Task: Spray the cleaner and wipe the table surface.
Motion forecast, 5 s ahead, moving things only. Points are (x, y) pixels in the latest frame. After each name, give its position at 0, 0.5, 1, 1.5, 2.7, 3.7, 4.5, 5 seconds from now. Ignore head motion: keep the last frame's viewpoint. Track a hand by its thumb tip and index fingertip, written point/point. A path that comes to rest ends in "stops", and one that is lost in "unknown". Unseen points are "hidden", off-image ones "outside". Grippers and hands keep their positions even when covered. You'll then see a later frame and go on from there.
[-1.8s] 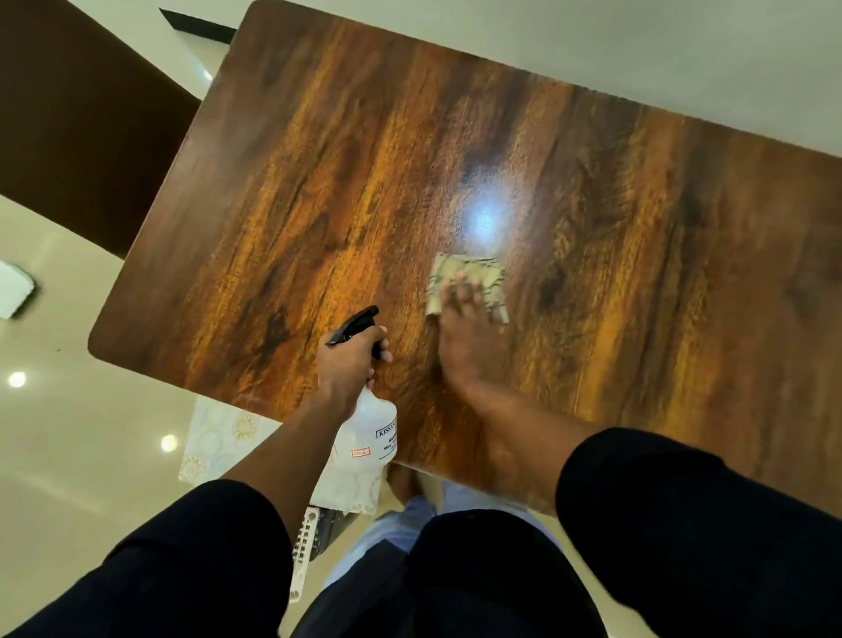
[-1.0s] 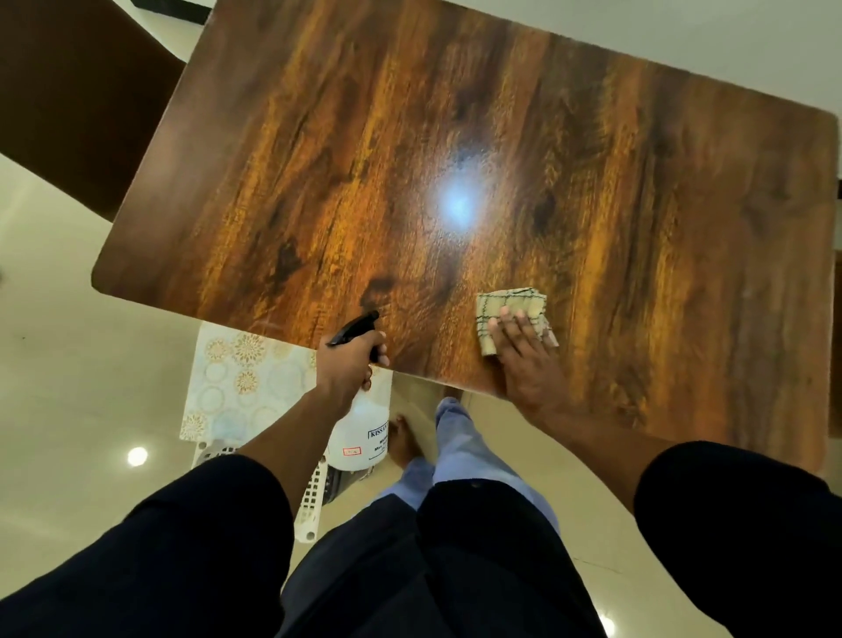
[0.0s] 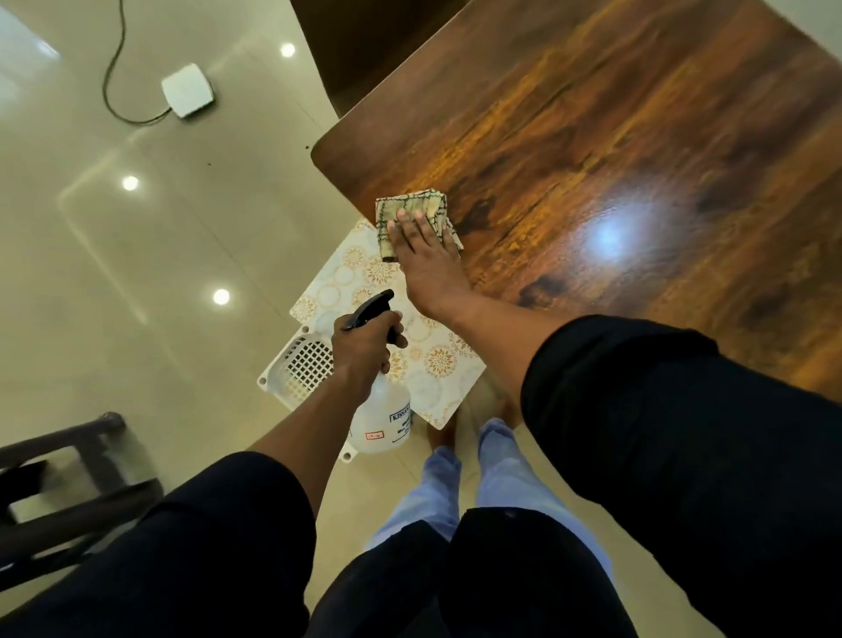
white spray bottle with black trigger: (379, 395) (397, 412) (453, 456) (483, 497) (509, 463) (683, 597) outside (786, 618)
beige checked rag: (414, 222) (491, 308) (585, 402) (621, 438) (661, 486) outside outside outside
left hand: (395, 315)/(397, 313) (441, 339)/(449, 327) (522, 408)/(520, 401) (545, 441)/(561, 430) (589, 431)/(578, 443) (786, 597)/(773, 608) outside outside
right hand: (420, 263)/(396, 213) (497, 355)/(479, 309) (574, 449)/(574, 402) (613, 485)/(616, 441) (633, 534)/(653, 485) outside outside outside

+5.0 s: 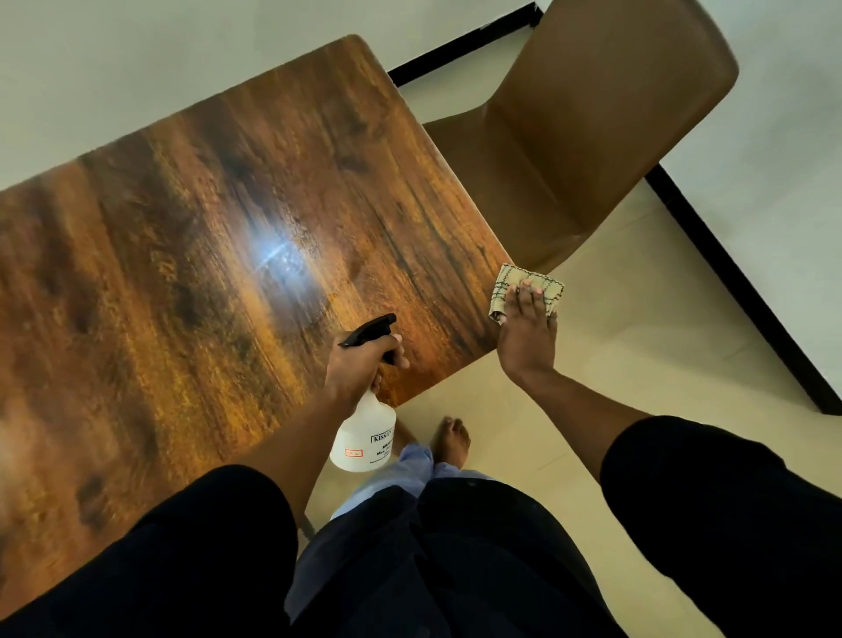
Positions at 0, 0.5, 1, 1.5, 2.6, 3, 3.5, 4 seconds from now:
white spray bottle with black trigger: (364, 417) (349, 377) (371, 344) (415, 303) (415, 285) (409, 276) (409, 286) (407, 268)
beige checked rag: (525, 292) (506, 271) (495, 245) (490, 230) (460, 178) (435, 142) (474, 205) (432, 137)
left hand: (393, 339)/(397, 352) (391, 305)/(393, 318) (402, 272)/(404, 283) (430, 229)/(432, 240) (418, 211)/(406, 227) (409, 203)/(408, 222) (412, 214)/(411, 225) (405, 196)/(398, 213)
right hand: (510, 319)/(517, 286) (492, 301)/(498, 267) (485, 276)/(487, 242) (492, 259)/(486, 237) (453, 203)/(452, 183) (434, 173)/(427, 143) (477, 241)/(470, 211) (430, 167)/(425, 135)

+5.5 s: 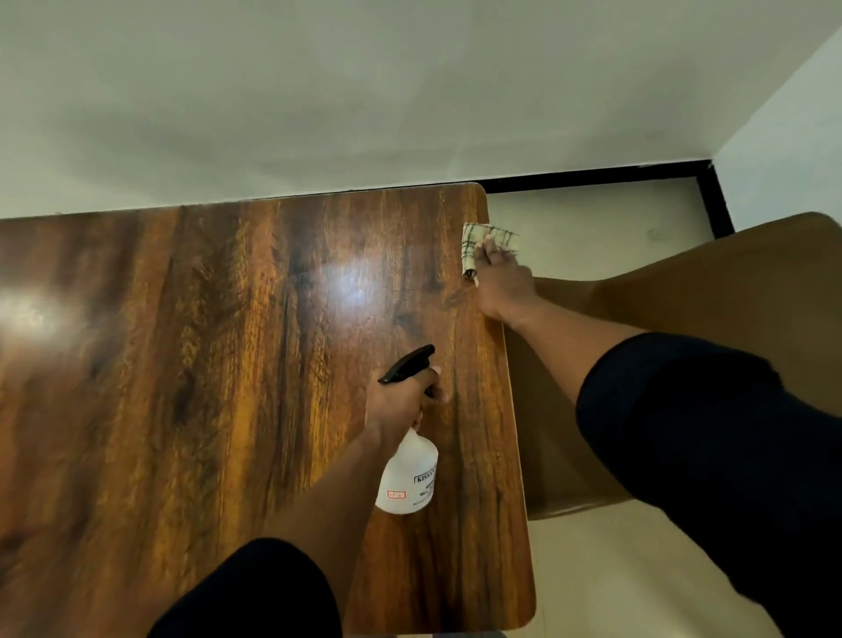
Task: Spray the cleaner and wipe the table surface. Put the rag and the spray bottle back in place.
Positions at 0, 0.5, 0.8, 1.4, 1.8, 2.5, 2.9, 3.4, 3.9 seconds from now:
white spray bottle with black trigger: (408, 458) (412, 500) (410, 535) (342, 595) outside outside outside outside outside
beige checked rag: (487, 247) (503, 364) (510, 431) (429, 469) (276, 573) outside outside outside outside
left hand: (432, 372)/(434, 385) (450, 417)/(436, 420) (448, 449)/(445, 452) (354, 498)/(357, 485) (167, 628)/(186, 633) outside outside outside outside
right hand: (482, 283)/(481, 244) (473, 394)/(495, 362) (499, 466)/(506, 422) (437, 467)/(432, 436) (278, 528)/(260, 547) outside outside outside outside

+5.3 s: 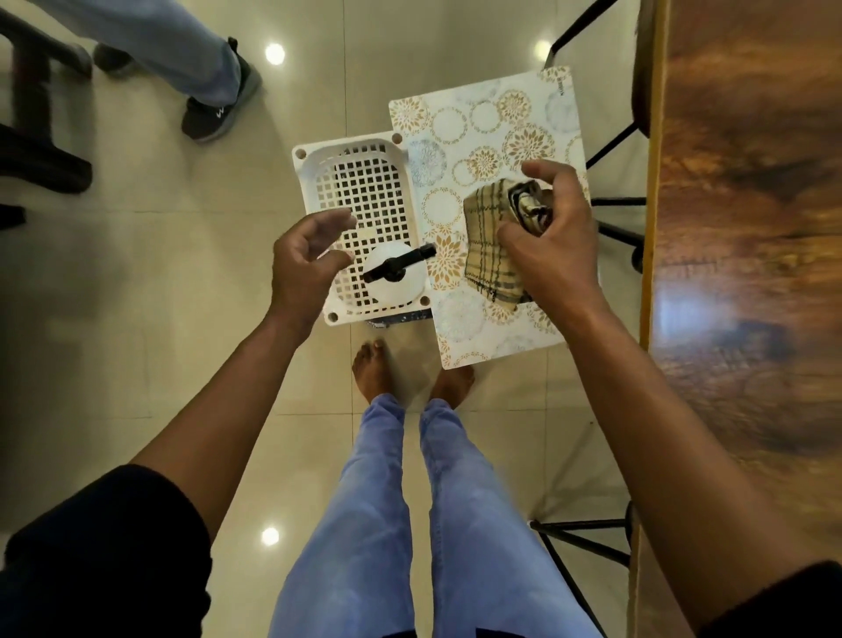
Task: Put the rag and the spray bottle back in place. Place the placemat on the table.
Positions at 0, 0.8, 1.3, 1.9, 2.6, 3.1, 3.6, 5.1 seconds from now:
beige checked rag: (504, 239) (364, 139) (360, 169) (366, 194) (357, 188) stops
white floral placemat: (489, 197) (489, 197) (489, 197) (489, 197) (489, 197) (489, 197) (496, 222) (444, 103)
left hand: (347, 264)/(349, 223) (341, 137)/(350, 131) (337, 167)/(338, 161) (343, 189)/(332, 203) (423, 188)/(429, 183) (460, 369)/(441, 372) (455, 312)/(444, 314) (435, 205)/(402, 153)
right hand: (507, 225)/(528, 164) (416, 161)/(378, 85) (378, 156)/(381, 139) (377, 180)/(386, 154) (475, 221)/(477, 205) (510, 355)/(514, 360) (498, 350)/(502, 344) (491, 318)/(491, 287)

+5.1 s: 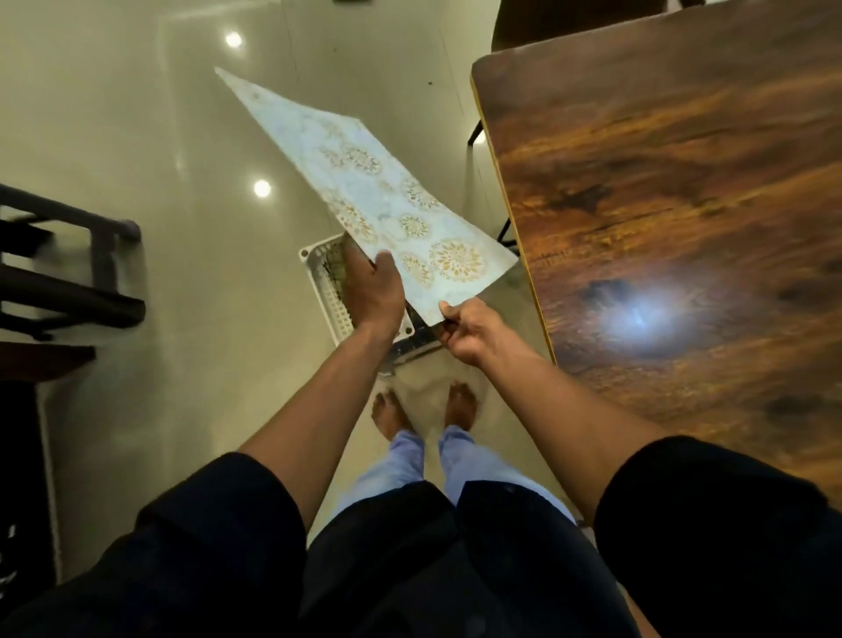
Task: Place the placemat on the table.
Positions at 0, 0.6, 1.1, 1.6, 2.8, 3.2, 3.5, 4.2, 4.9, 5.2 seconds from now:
white floral placemat: (382, 204) (345, 83) (537, 201) (779, 357) outside outside outside outside outside outside
left hand: (380, 253)/(361, 234) (302, 195)/(273, 158) (422, 246)/(435, 215) (620, 348)/(647, 320) outside outside (810, 383)/(840, 393) (794, 427)/(813, 434) (822, 500)/(835, 494) (815, 513)/(834, 511)
right hand: (438, 314)/(436, 298) (471, 215)/(500, 201) (669, 283)/(709, 277) outside outside outside outside outside outside outside

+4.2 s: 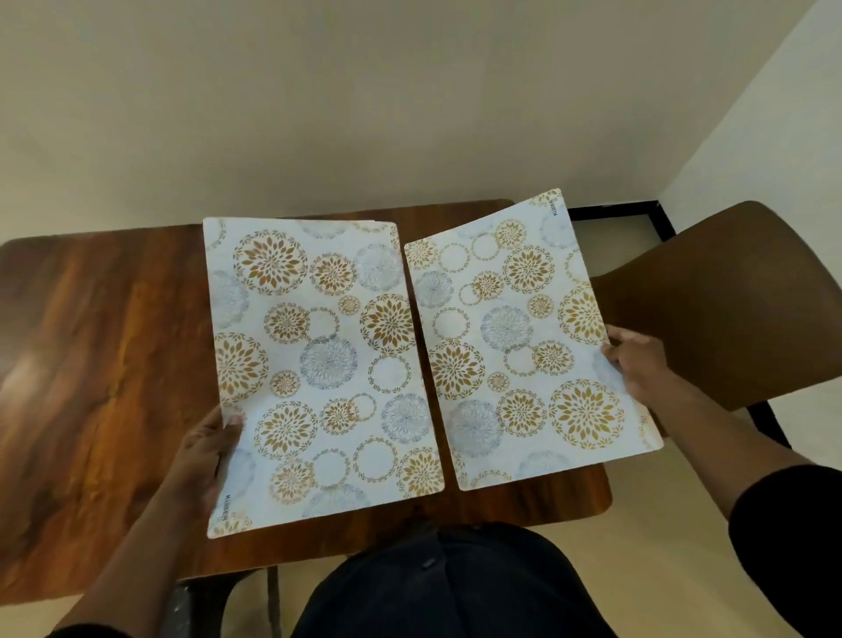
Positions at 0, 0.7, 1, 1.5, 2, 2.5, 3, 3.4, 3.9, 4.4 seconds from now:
white floral placemat: (513, 339) (485, 349) (487, 348) (494, 350) (489, 349) (488, 348) (488, 347) (488, 347) (491, 345) (495, 343)
stack of white floral placemats: (322, 368) (360, 357) (373, 360) (383, 362) (384, 367) (381, 368) (379, 368) (381, 367) (388, 370) (393, 372)
left hand: (238, 425)/(253, 407) (295, 418)/(302, 400) (311, 418)/(318, 400) (318, 419)/(325, 399) (319, 423)/(324, 403) (317, 426)/(319, 408) (318, 425)/(322, 407) (320, 423)/(325, 405) (325, 423)/(329, 405) (330, 427)/(336, 407)
right hand: (604, 350)/(603, 332) (561, 357)/(555, 343) (561, 361)/(557, 352) (563, 365)/(562, 358) (551, 367)/(561, 349) (548, 366)/(561, 346) (548, 365)/(562, 344) (544, 365)/(568, 345) (514, 387)/(530, 362) (516, 372)/(534, 352)

